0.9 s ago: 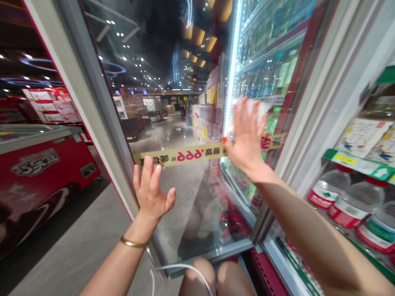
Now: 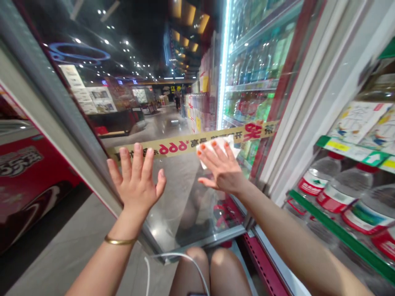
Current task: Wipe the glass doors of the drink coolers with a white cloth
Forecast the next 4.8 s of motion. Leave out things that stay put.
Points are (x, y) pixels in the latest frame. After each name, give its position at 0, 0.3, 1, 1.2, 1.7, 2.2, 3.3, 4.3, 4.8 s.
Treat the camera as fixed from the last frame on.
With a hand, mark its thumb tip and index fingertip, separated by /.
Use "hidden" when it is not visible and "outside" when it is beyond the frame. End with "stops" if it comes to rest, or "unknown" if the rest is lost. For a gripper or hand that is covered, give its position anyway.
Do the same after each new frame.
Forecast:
white cloth: (217, 151) (261, 121) (169, 176) (170, 114) (254, 118) (225, 130) (287, 59) outside outside
left hand: (164, 170)/(152, 150) (161, 169)/(151, 149) (137, 195)/(118, 165) (155, 184)/(135, 167) (176, 161)/(169, 142) (194, 140)/(198, 104) (196, 95)/(219, 64) (177, 73)/outside (146, 37)/outside
right hand: (206, 165)/(205, 140) (233, 136)/(250, 110) (159, 198)/(147, 186) (158, 145)/(138, 115) (230, 135)/(249, 111) (213, 143)/(215, 119) (249, 70)/(286, 28) outside (124, 10)/outside

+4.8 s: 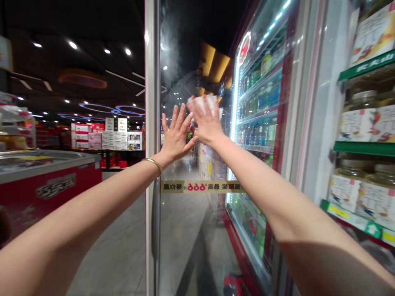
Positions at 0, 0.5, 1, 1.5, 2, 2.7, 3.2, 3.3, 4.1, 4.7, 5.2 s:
white cloth: (205, 108) (224, 135) (244, 139) (273, 139) (264, 134) (252, 114) (188, 116) (183, 152) (268, 174) (235, 203) (244, 174)
left hand: (198, 138)/(194, 112) (205, 147)/(209, 125) (211, 150)/(209, 123) (206, 172)/(209, 151) (204, 179)/(206, 160) (198, 175)/(192, 155) (196, 181)/(189, 163) (195, 180)/(190, 163) (199, 187)/(197, 169) (202, 198)/(201, 180) (203, 197)/(199, 180)
right hand: (189, 126)/(187, 107) (216, 144)/(215, 124) (227, 152)/(227, 133) (248, 147)/(258, 131) (247, 141)/(252, 123) (229, 124)/(234, 105) (178, 131)/(170, 116) (184, 161)/(171, 154) (251, 184)/(260, 168) (228, 209)/(223, 194) (230, 186)/(230, 169)

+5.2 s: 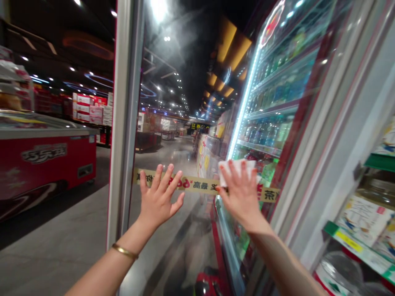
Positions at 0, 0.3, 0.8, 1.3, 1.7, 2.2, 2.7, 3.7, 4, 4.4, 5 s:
white cloth: (238, 173) (217, 179) (191, 169) (168, 131) (208, 130) (252, 116) (239, 159) (249, 222) (211, 238) (248, 223) (258, 206)
left hand: (183, 191)/(181, 172) (182, 193)/(180, 174) (176, 197)/(165, 178) (174, 204)/(166, 185) (167, 189)/(163, 169) (169, 189)/(162, 171) (187, 181)/(187, 161) (207, 199)/(220, 183) (204, 200)/(217, 186) (209, 217)/(219, 198) (209, 214)/(218, 198)
right hand: (218, 184)/(222, 164) (206, 192)/(203, 171) (185, 187)/(170, 172) (162, 151)/(143, 137) (197, 148)/(185, 129) (224, 136)/(227, 110) (225, 169)/(225, 149) (221, 223)/(226, 206) (195, 239)/(201, 223) (226, 223)/(239, 210) (234, 207)/(253, 195)

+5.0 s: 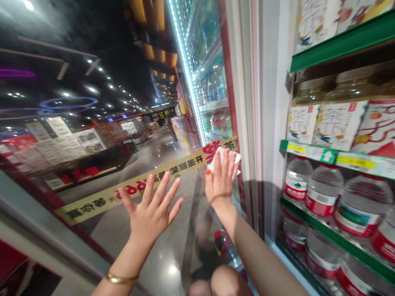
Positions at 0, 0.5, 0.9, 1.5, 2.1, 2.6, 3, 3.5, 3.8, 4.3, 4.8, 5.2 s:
white cloth: (225, 163) (201, 167) (192, 153) (154, 181) (111, 124) (90, 151) (169, 121) (203, 164) (231, 146) (218, 180) (197, 213) (220, 217)
left hand: (182, 198)/(179, 180) (171, 198)/(170, 182) (143, 214)/(125, 203) (134, 218)/(111, 207) (128, 220)/(86, 225) (122, 228)/(77, 231) (124, 213)/(95, 202) (162, 192)/(149, 176) (167, 189)/(160, 171) unknown
right hand: (207, 175)/(216, 157) (188, 180)/(184, 160) (178, 173)/(172, 150) (147, 208)/(122, 194) (105, 168)/(70, 143) (88, 186)/(53, 168) (147, 151)/(145, 115) (188, 180)/(190, 158) (208, 162)/(222, 141) (199, 194)/(211, 175) (186, 225)/(188, 204) (204, 229)/(212, 212)

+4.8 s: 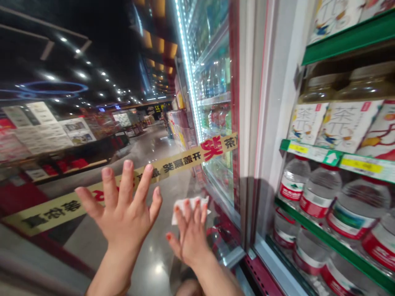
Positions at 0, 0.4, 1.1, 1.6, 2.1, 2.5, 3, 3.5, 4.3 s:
white cloth: (190, 210) (214, 216) (195, 232) (212, 172) (205, 92) (149, 107) (32, 84) (30, 198) (9, 177)
left hand: (158, 189)/(151, 167) (160, 189)/(150, 166) (160, 188)/(152, 165) (134, 211)/(113, 199) (133, 222)/(104, 217) (126, 225)/(88, 226) (118, 239)/(64, 248) (91, 254)/(16, 240) (110, 182)/(63, 149)
right hand: (178, 223)/(181, 201) (197, 227)/(206, 211) (181, 242)/(184, 224) (195, 187)/(196, 168) (178, 135)/(184, 99) (141, 153)/(115, 119) (51, 172)/outside (73, 225)/outside (193, 172)/(186, 150)

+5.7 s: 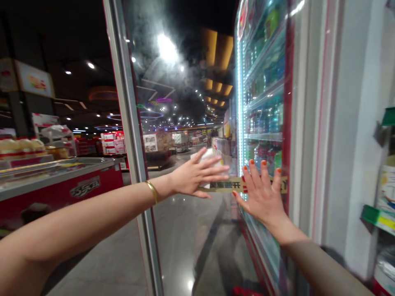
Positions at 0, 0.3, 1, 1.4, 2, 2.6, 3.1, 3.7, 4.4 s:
white cloth: (207, 163) (189, 111) (204, 75) (157, 139) (192, 235) (180, 190) (184, 160) (186, 104) (199, 159)
left hand: (210, 178)/(219, 157) (214, 136)/(217, 112) (235, 107)/(236, 83) (187, 160)/(182, 137) (199, 240)/(202, 223) (195, 207)/(196, 188) (201, 178)/(202, 158) (209, 126)/(205, 97) (214, 179)/(214, 152)
right hand: (232, 189)/(242, 166) (232, 188)/(246, 166) (231, 188)/(256, 170) (232, 189)/(241, 166) (235, 192)/(242, 168) (236, 192)/(243, 167) (240, 187)/(241, 168) (245, 186)/(258, 168) (242, 188)/(250, 168)

